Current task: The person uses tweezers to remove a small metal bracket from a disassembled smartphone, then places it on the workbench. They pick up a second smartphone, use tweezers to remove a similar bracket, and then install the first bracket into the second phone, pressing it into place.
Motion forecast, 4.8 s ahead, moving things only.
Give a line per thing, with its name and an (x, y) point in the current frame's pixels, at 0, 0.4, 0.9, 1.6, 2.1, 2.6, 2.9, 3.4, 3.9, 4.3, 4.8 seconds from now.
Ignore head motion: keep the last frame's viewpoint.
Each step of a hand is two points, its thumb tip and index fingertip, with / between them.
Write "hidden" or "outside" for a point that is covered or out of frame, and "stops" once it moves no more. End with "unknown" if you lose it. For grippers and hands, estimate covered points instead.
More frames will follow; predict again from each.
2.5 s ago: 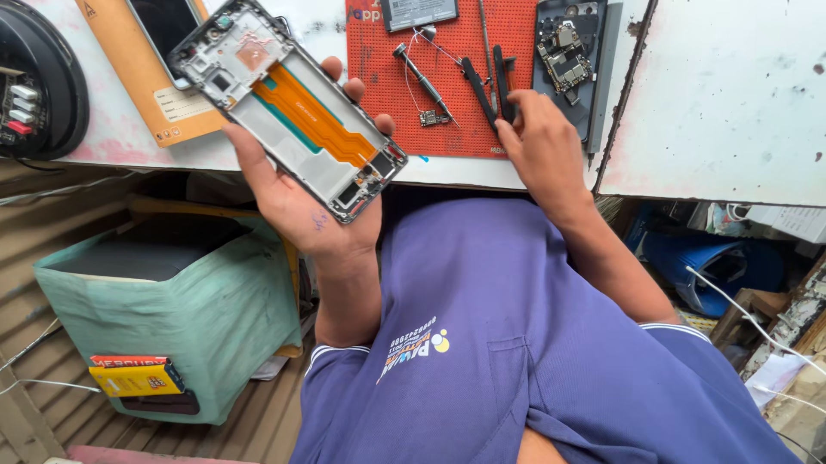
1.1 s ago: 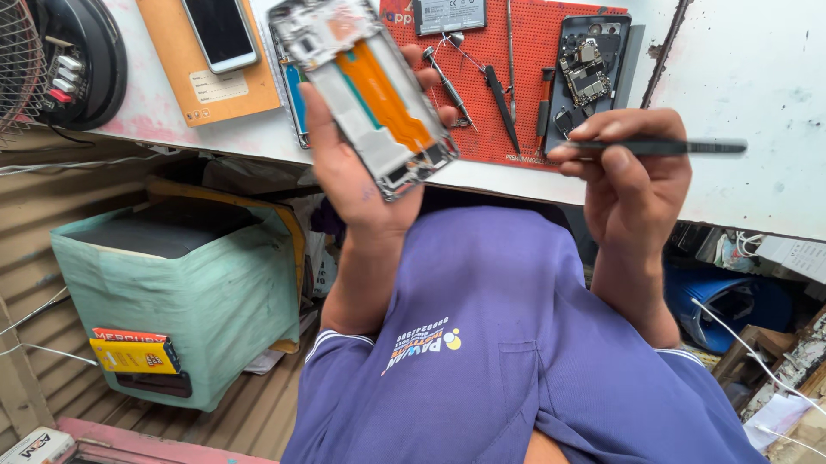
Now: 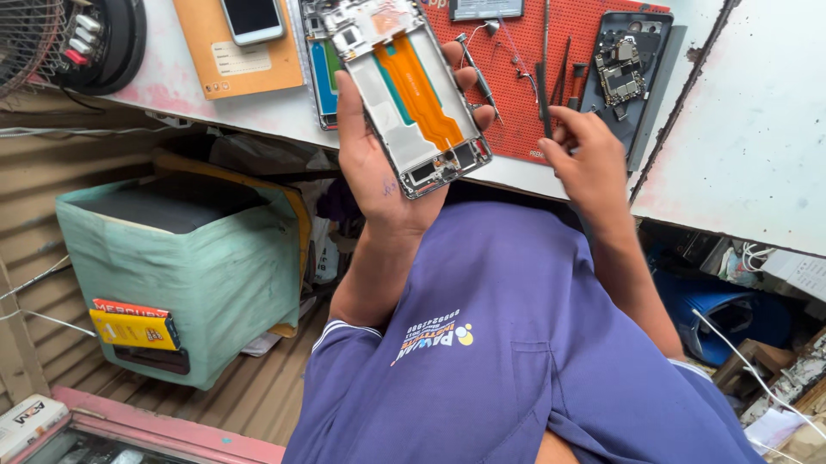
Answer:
phone frame with orange flex cable: (407, 90) (447, 96) (465, 99) stops
black tweezers: (543, 103) (635, 211) (602, 243) (588, 235) (582, 234) stops
left hand: (335, 81)/(421, 47) (377, 74)/(466, 52) (394, 75)/(490, 57) (396, 74)/(487, 54) (395, 77)/(484, 53) (398, 74)/(486, 53) (399, 74)/(487, 53) (395, 75)/(486, 53) stops
right hand: (544, 142)/(553, 110) (598, 211)/(651, 185) (534, 211)/(563, 194) (530, 204)/(548, 195) (527, 201)/(546, 197) (531, 199)/(554, 192) (534, 200)/(555, 190) (528, 199)/(547, 196) (531, 200)/(553, 194) stops

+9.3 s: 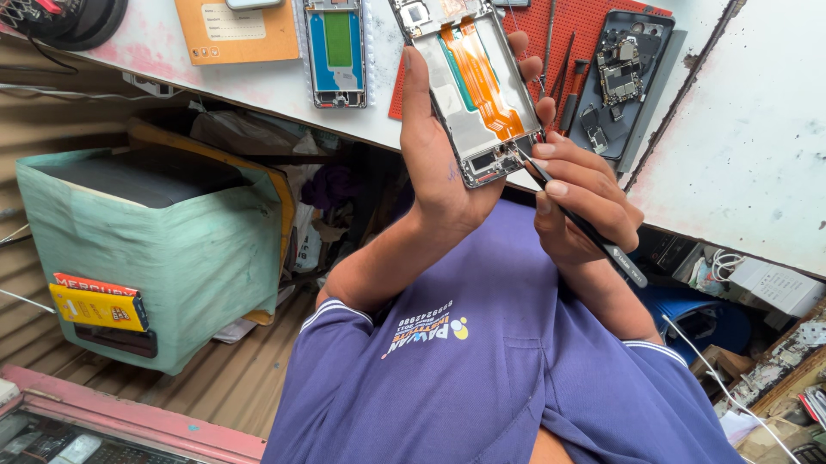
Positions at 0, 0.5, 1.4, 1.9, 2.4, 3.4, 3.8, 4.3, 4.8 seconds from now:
phone frame with orange flex cable: (469, 82) (461, 80) (422, 59) (438, 57) (432, 56) (421, 66) (424, 55) stops
black tweezers: (581, 217) (605, 217) (534, 84) (523, 74) stops
small metal bracket: (508, 151) (508, 151) (508, 151) (440, 134) (456, 128) (553, 108) (545, 133) stops
left hand: (401, 62)/(490, 39) (395, 57)/(486, 36) (366, 39)/(457, 21) (394, 41)/(467, 31) (394, 41)/(461, 30) (403, 39)/(429, 34) (415, 46)/(403, 21) (368, 57)/(340, 30) (366, 64)/(312, 46)
right hand: (535, 192)/(565, 182) (564, 199)/(592, 180) (535, 120)/(546, 98) (462, 148)/(450, 129) (468, 137)/(469, 123) (564, 117)/(572, 111) (555, 142)/(560, 138) stops

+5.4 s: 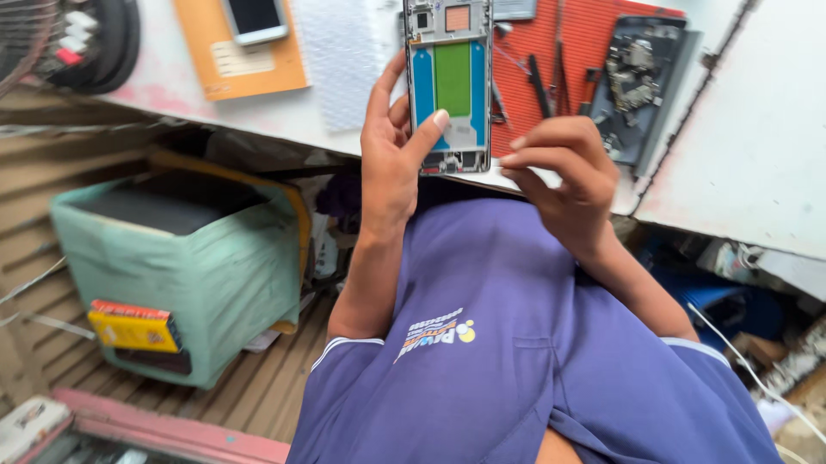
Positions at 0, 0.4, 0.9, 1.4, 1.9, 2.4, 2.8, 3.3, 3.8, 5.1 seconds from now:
phone frame with blue and green film: (449, 80) (495, 98) (491, 100) (492, 103) (498, 100) (503, 101) (512, 101) (515, 100) (509, 97) (502, 100)
small metal bracket: (503, 164) (498, 170) (512, 168) (515, 169) (521, 168) (522, 168) (520, 171) (523, 170) (518, 168) (499, 179)
left hand: (441, 117)/(408, 60) (488, 130)/(465, 72) (498, 132)/(467, 77) (504, 131)/(470, 73) (509, 128)/(474, 77) (506, 138)/(474, 83) (504, 146)/(469, 95) (507, 143)/(474, 92) (503, 141)/(468, 90) (488, 142)/(453, 89)
right hand: (507, 169)/(517, 158) (501, 177)/(509, 165) (515, 172)/(526, 165) (518, 176)/(528, 165) (522, 171)/(534, 164) (519, 180)/(533, 171) (513, 180)/(532, 161) (522, 175)/(530, 172) (524, 177)/(523, 172) (502, 173)/(527, 112)

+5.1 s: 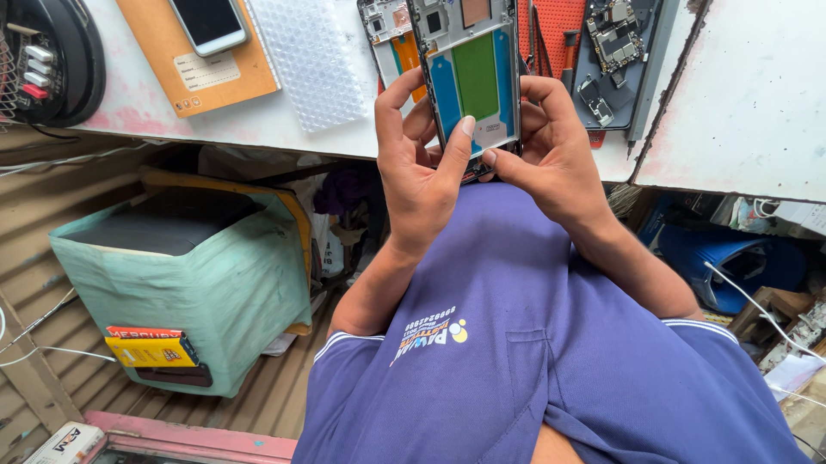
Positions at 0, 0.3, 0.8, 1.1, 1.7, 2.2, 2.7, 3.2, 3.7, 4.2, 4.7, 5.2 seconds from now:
phone frame with orange flex cable: (396, 49) (396, 49) (396, 49) (396, 49) (396, 49) (400, 70) (393, 64) (389, 83) (445, 82) (444, 103) (487, 130) (498, 164)
phone frame with blue and green film: (472, 80) (462, 78) (288, 55) (311, 49) stops
black tweezers: (539, 45) (539, 45) (539, 45) (539, 45) (539, 45) (539, 45) (539, 45) (555, 40) (675, 156) (697, 210) (740, 231) (697, 236)
small metal bracket: (483, 162) (478, 161) (318, 115) (332, 108) (322, 108) stops
left hand: (466, 125)/(422, 74) (458, 122)/(412, 72) (300, 57)/(252, 10) (314, 60)/(270, 22) (399, 129)/(384, 110) (413, 115)/(401, 96) (396, 126)/(382, 67) (406, 140)/(402, 43) (368, 96)/(469, 51) (390, 197)/(444, 61) (434, 245)/(461, 75) (459, 275)/(465, 90)
right hand: (486, 155)/(505, 88) (478, 151)/(495, 83) (512, 129)/(512, 98) (516, 130)/(515, 103) (481, 133)/(477, 108) (471, 131)/(470, 101) (532, 104)/(542, 76) (558, 73)/(572, 26) (649, 149)/(647, 133) (620, 214)/(643, 179) (629, 229)/(645, 192) (572, 218)/(606, 196)

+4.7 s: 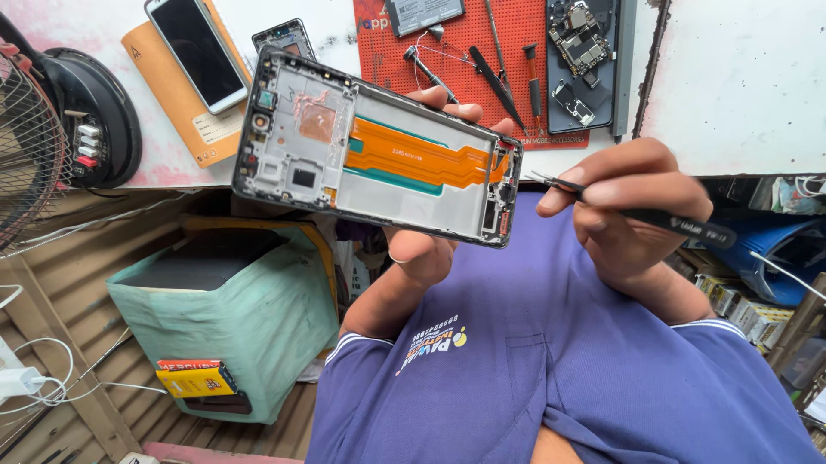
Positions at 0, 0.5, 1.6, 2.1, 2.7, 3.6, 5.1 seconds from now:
phone frame with orange flex cable: (381, 148) (388, 177) (390, 186) (411, 198) (420, 209) (409, 198) (413, 209)
black tweezers: (635, 209) (604, 218) (651, 211) (635, 231) (641, 221) (611, 208) (646, 192)
left hand: (400, 254)/(421, 99) (432, 281)/(425, 113) (410, 273)/(351, 97) (442, 289)/(369, 106) (457, 305)/(400, 162) (454, 283)/(379, 142) (453, 292)/(384, 156)
right hand: (588, 221)/(601, 184) (539, 217)/(562, 192) (574, 214)/(591, 179) (559, 231)/(567, 214) (559, 200)/(568, 196) (534, 189)/(540, 180) (545, 178)/(546, 162)

